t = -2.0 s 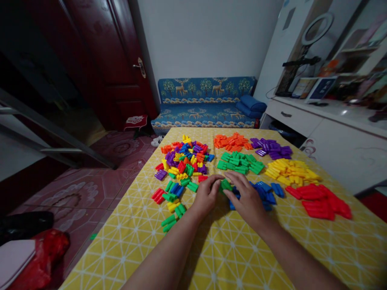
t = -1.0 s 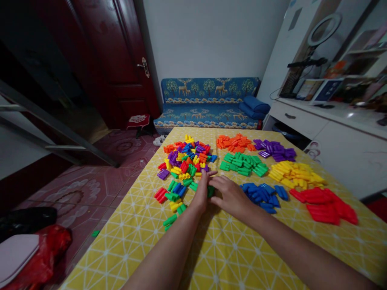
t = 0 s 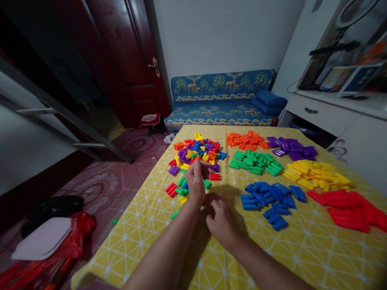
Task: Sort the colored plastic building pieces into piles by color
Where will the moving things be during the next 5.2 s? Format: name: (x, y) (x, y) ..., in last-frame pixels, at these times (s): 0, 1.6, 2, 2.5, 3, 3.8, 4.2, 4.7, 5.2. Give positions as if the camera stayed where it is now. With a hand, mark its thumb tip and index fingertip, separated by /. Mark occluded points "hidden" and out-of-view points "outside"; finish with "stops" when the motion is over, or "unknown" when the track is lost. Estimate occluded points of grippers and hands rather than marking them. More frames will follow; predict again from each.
orange plastic building piece: hidden hidden hidden hidden hidden (225, 176) (245, 161) (254, 138) hidden
left hand: (197, 160)/(209, 167) (179, 138)/(178, 138) (188, 141)/(190, 144) (207, 157)/(207, 149) (223, 163)/(225, 161) (223, 167)/(226, 166) (221, 171)/(224, 172) stops
right hand: (211, 212)/(202, 206) (213, 182)/(209, 179) (214, 180)/(212, 174) (216, 178)/(216, 171) (225, 178)/(224, 171) (227, 177)/(226, 175) (248, 162)/(250, 161) (254, 143)/(249, 138) (232, 155)/(226, 153)

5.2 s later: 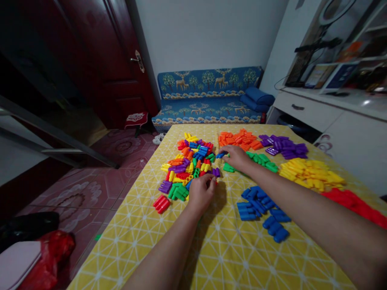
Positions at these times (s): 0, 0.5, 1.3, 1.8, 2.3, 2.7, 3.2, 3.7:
blue plastic building piece: (221, 155) (273, 184) hidden hidden hidden hidden hidden hidden
purple plastic building piece: (216, 172) (216, 172) (242, 156) (257, 147) (285, 143) hidden hidden hidden
left hand: (215, 179)/(217, 180) (215, 179)/(217, 180) (214, 179)/(217, 179) (213, 179)/(217, 180) (213, 178)/(216, 180) (213, 178)/(216, 180) (208, 173)/(212, 174) (204, 163)/(206, 158)
right hand: (226, 158)/(219, 155) (275, 185)/(270, 182) (220, 178)/(206, 173) (258, 143)/(256, 142) (278, 140)/(277, 139) (271, 187)/(267, 184) (221, 184)/(218, 178) (216, 181)/(214, 175)

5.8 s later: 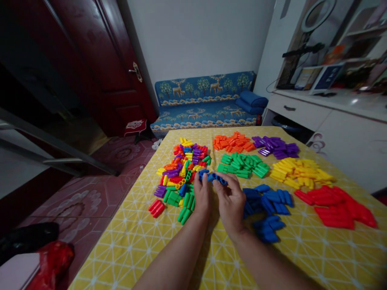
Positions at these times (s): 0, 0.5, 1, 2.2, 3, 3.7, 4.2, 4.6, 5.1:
blue three-tube building piece: (220, 180) (274, 145) (249, 156) hidden hidden hidden hidden hidden hidden
blue plastic building piece: (204, 175) (214, 178) (213, 178) (225, 177) (231, 191) hidden hidden hidden hidden
green plastic building piece: (188, 176) (188, 176) (188, 176) (188, 176) (188, 176) hidden hidden (186, 170) (213, 160)
left hand: (207, 173)/(206, 171) (219, 174)/(216, 170) (215, 173)/(217, 172) (221, 176)/(223, 172) (229, 183)/(234, 178) (206, 175)/(209, 170) (193, 178)/(189, 171) (185, 172)/(185, 166) (211, 158)/(209, 155)
right hand: (217, 180)/(217, 174) (274, 141)/(277, 142) (251, 152)/(254, 149) (226, 181)/(219, 170) (234, 193)/(227, 182) (218, 184)/(213, 177) (217, 183)/(212, 177) (215, 183)/(210, 177) (222, 183)/(218, 176)

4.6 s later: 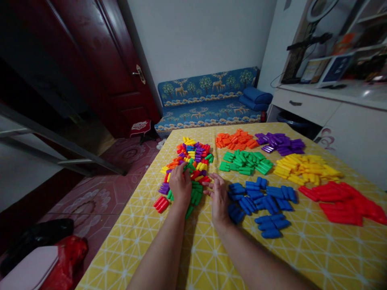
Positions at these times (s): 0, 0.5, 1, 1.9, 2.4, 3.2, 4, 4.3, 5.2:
green plastic building piece: (189, 168) (214, 157) (225, 158) hidden hidden hidden hidden hidden hidden
bunch of green building pieces: (195, 196) (195, 196) (195, 196) (195, 196) (195, 196) (195, 196) (198, 186) (201, 184) (208, 175)
left hand: (187, 169)/(188, 163) (213, 156)/(211, 153) (220, 154)/(222, 153) (214, 160)/(215, 161) (212, 158)/(218, 158) (215, 157)/(218, 153) (202, 189)/(201, 181) (202, 185)/(200, 181) (202, 158)/(204, 163)
right hand: (217, 179)/(212, 174) (223, 179)/(221, 173) (222, 181)/(219, 173) (222, 179)/(216, 173) (221, 178)/(215, 174) (223, 179)/(215, 175) (223, 179)/(215, 174) (223, 178)/(214, 174) (223, 180)/(219, 171)

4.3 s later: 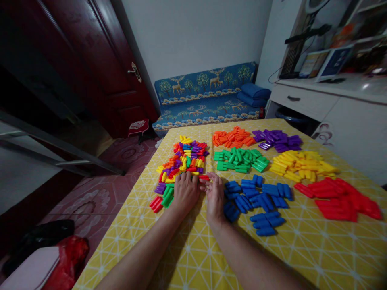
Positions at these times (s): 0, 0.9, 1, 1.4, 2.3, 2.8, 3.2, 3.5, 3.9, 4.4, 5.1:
bunch of green building pieces: (196, 183) (203, 174) (206, 176) (201, 177) (209, 179) (216, 167) (216, 167) (219, 168) (217, 169) (226, 160) (247, 149)
green two-tube building piece: hidden hidden hidden hidden (198, 172) (205, 174) (211, 176) (206, 172) stops
left hand: (198, 184)/(196, 181) (196, 157)/(199, 162) (200, 161)/(202, 166) (196, 166)/(200, 166) (203, 169)/(203, 165) (215, 176)/(216, 177) (217, 175)/(220, 172) (215, 169)/(212, 167) (217, 169)/(214, 167) (215, 168)/(213, 168) (214, 166)/(214, 167)
right hand: (217, 177)/(210, 173) (217, 179)/(215, 170) (217, 178)/(215, 170) (211, 178)/(213, 170) (212, 178)/(217, 172) (220, 167)/(224, 162) (220, 167)/(223, 163) (226, 162)/(227, 165) (219, 164)/(223, 164) (228, 157)/(233, 158) (247, 146)/(250, 147)

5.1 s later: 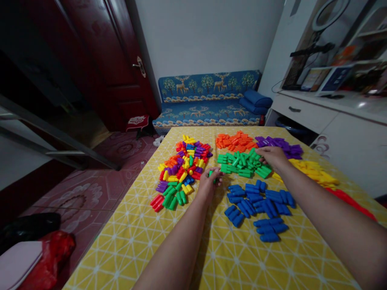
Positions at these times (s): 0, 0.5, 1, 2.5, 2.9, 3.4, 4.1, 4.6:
green two-tube building piece: (212, 174) (215, 174) (221, 176) hidden hidden hidden hidden hidden
red plastic building piece: hidden hidden hidden hidden hidden hidden (220, 163) (228, 182)
left hand: (221, 168)/(220, 169) (200, 161)/(218, 162) (209, 163)/(226, 165) (203, 168)/(206, 161) (205, 171)/(201, 161) (204, 170)/(202, 163) (213, 168)/(214, 161) (211, 177)/(215, 173)
right hand: (252, 151)/(255, 152) (231, 164)/(228, 161) (220, 182)/(216, 170) (213, 186)/(213, 178) (214, 186)/(213, 178) (214, 186)/(212, 179) (222, 183)/(231, 172) (229, 180)/(226, 179)

